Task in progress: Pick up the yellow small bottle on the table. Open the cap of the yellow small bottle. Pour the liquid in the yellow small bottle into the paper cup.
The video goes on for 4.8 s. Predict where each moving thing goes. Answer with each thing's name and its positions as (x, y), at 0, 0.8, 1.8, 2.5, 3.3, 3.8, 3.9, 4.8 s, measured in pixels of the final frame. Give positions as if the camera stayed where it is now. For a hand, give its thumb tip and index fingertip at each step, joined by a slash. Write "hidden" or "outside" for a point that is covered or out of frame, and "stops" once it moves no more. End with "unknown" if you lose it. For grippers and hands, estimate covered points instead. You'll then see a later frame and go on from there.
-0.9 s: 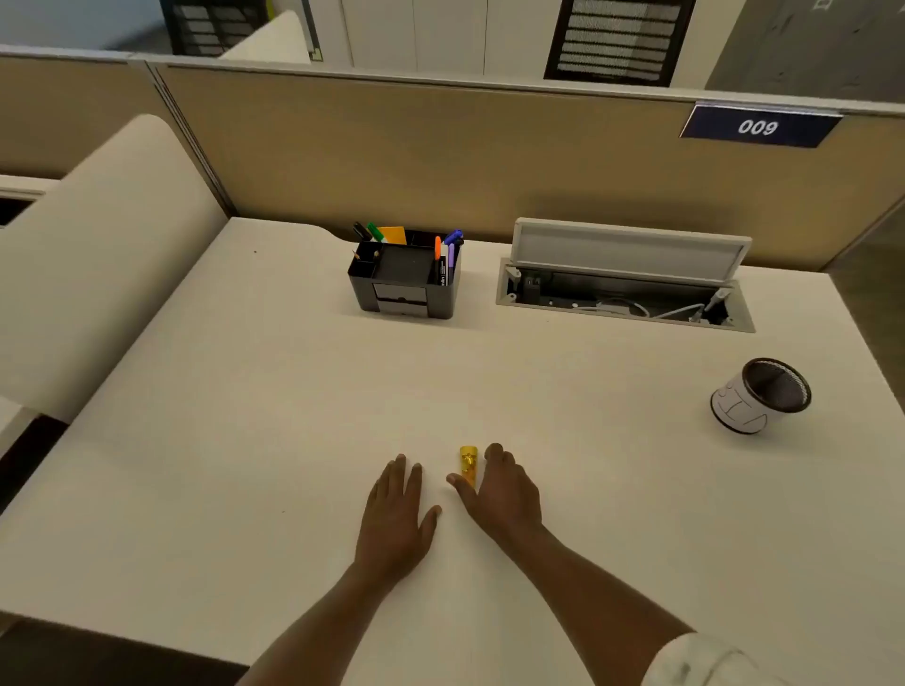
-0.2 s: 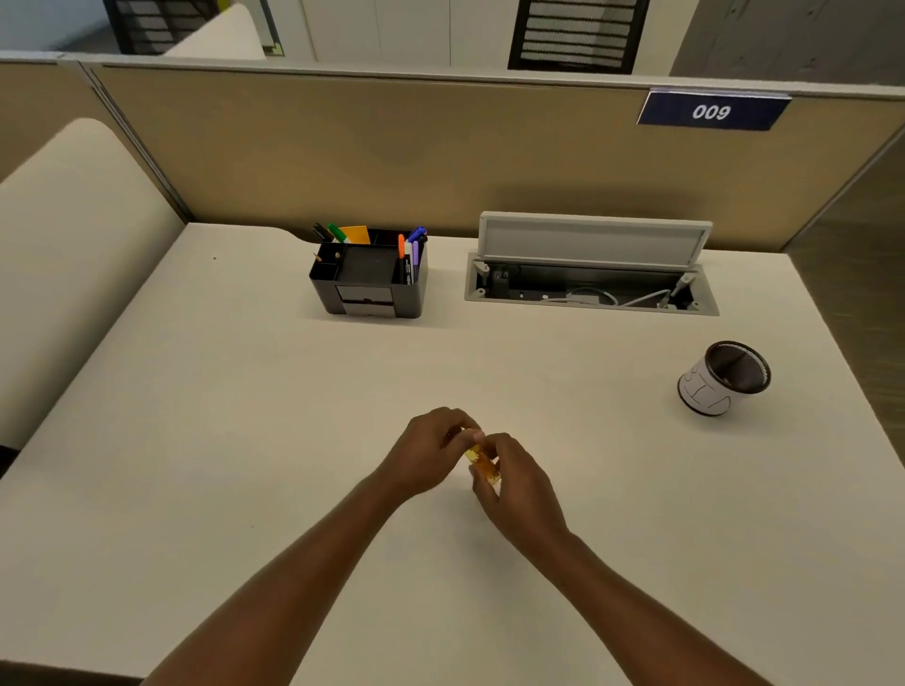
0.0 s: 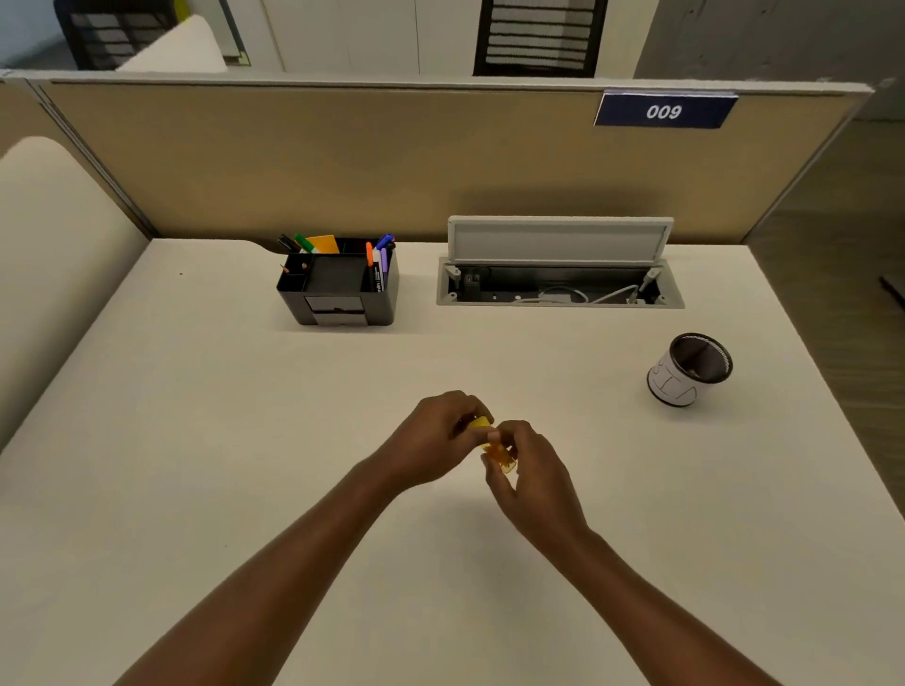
small yellow bottle: (496, 448) (630, 375) (670, 365) (731, 358) (715, 346) (715, 347) (716, 345) (720, 337)
yellow bottle cap: (482, 423) (622, 362) (659, 338) (668, 342) (669, 354) (666, 358) (669, 358) (692, 355)
left hand: (496, 426)/(494, 424) (640, 363)/(634, 365) (674, 327)/(665, 337) (667, 331)/(674, 341) (667, 342)/(669, 350) (668, 347)/(669, 357) (671, 348)/(671, 358) (708, 352)/(705, 329)
right hand: (489, 457)/(498, 437) (631, 385)/(619, 388) (666, 370)/(668, 373) (730, 362)/(734, 352) (717, 352)/(720, 330) (721, 353)/(726, 329) (720, 351)/(729, 332) (729, 339)/(735, 316)

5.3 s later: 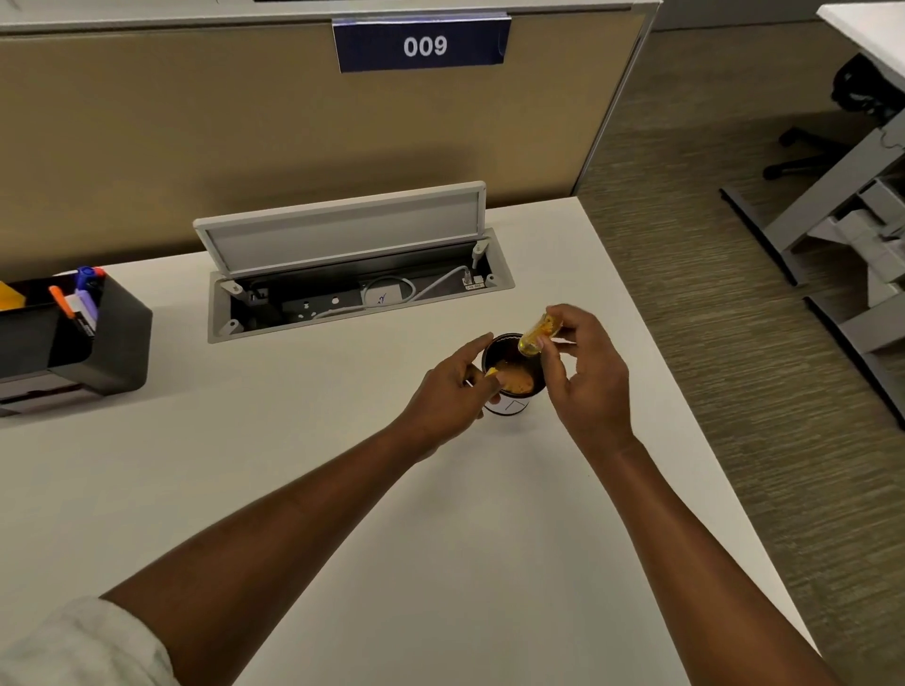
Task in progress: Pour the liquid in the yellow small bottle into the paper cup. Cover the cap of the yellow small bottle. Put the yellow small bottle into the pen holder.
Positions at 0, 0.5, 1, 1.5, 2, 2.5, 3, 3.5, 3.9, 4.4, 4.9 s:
small yellow bottle: (539, 334) (526, 346) (526, 345) (516, 349) (482, 354) (455, 356) (418, 354) (390, 356) (338, 362) (143, 448) (10, 403)
yellow bottle cap: (491, 372) (495, 381) (483, 377) (470, 353) (448, 346) (433, 341) (407, 335) (380, 338) (326, 347) (152, 435) (16, 388)
left hand: (503, 370)/(488, 330) (506, 378)/(486, 324) (496, 376)/(469, 334) (459, 350)/(461, 350) (448, 354)/(451, 341) (431, 345)/(437, 341) (395, 318)/(411, 333) (366, 320)/(386, 326) (330, 365)/(321, 333) (152, 452)/(146, 430) (11, 406)/outside
right hand: (540, 344)/(548, 314) (526, 351)/(537, 314) (527, 351)/(535, 320) (540, 347)/(547, 336) (504, 356)/(515, 341) (475, 364)/(474, 350) (428, 371)/(430, 368) (407, 368)/(398, 369) (344, 387)/(350, 375) (176, 488)/(203, 422) (130, 517)/(148, 441)

